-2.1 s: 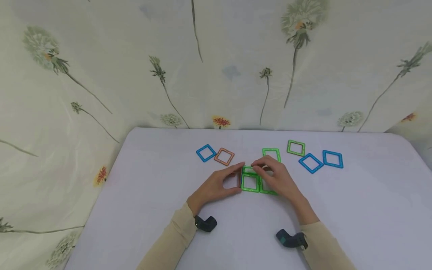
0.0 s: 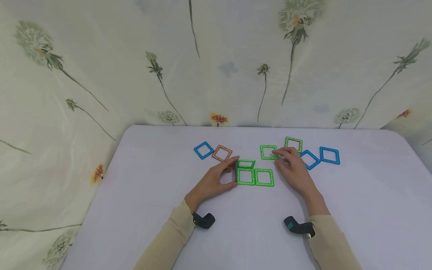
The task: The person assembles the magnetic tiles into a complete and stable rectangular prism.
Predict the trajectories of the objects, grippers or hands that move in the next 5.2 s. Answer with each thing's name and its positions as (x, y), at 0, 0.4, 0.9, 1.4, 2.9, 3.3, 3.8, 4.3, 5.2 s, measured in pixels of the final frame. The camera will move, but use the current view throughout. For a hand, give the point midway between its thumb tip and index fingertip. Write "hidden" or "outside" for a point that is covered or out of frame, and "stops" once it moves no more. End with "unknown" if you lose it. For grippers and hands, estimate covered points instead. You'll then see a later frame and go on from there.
green square magnetic tile: (269, 152) (269, 152) (269, 153) (270, 154) (271, 155) (271, 156) (271, 156) (271, 158) (270, 161)

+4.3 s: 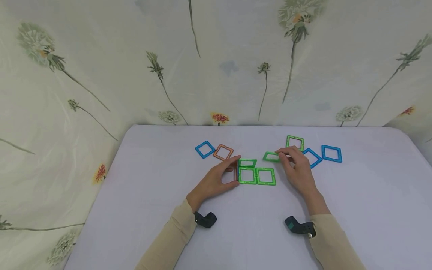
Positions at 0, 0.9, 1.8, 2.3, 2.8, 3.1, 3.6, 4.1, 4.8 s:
green square magnetic tile: (272, 157) (272, 160) (271, 161) (271, 161) (270, 162) (269, 163) stops
right hand: (284, 154) (283, 155) (281, 156) (281, 156) (280, 158) stops

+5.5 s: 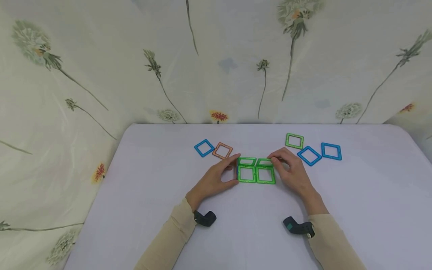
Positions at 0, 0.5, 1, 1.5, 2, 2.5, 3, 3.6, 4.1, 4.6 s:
right hand: (276, 159) (275, 159) (275, 159) (281, 154) (287, 152) (297, 151) (307, 150) (315, 151) (321, 152) (321, 151)

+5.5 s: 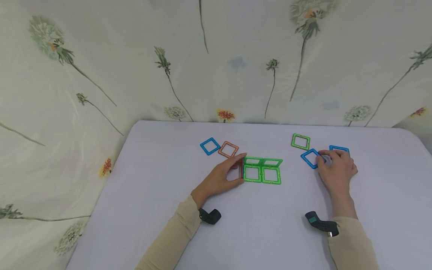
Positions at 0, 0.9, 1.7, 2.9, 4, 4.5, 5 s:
blue square magnetic tile: (313, 158) (311, 160) (308, 163) (303, 168) (298, 171) (295, 172) (294, 171)
right hand: (325, 154) (325, 155) (316, 152) (310, 159) (303, 162) (300, 163) (299, 163)

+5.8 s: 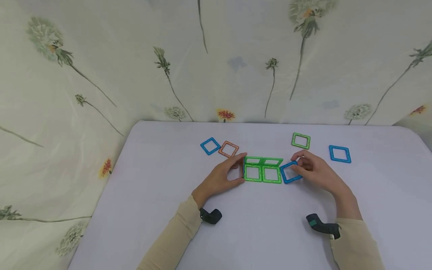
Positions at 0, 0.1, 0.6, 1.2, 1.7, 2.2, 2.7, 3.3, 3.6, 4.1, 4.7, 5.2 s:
right hand: (297, 163) (297, 164) (295, 166) (293, 165) (289, 164) (288, 163) (289, 162) (287, 163) (287, 163) stops

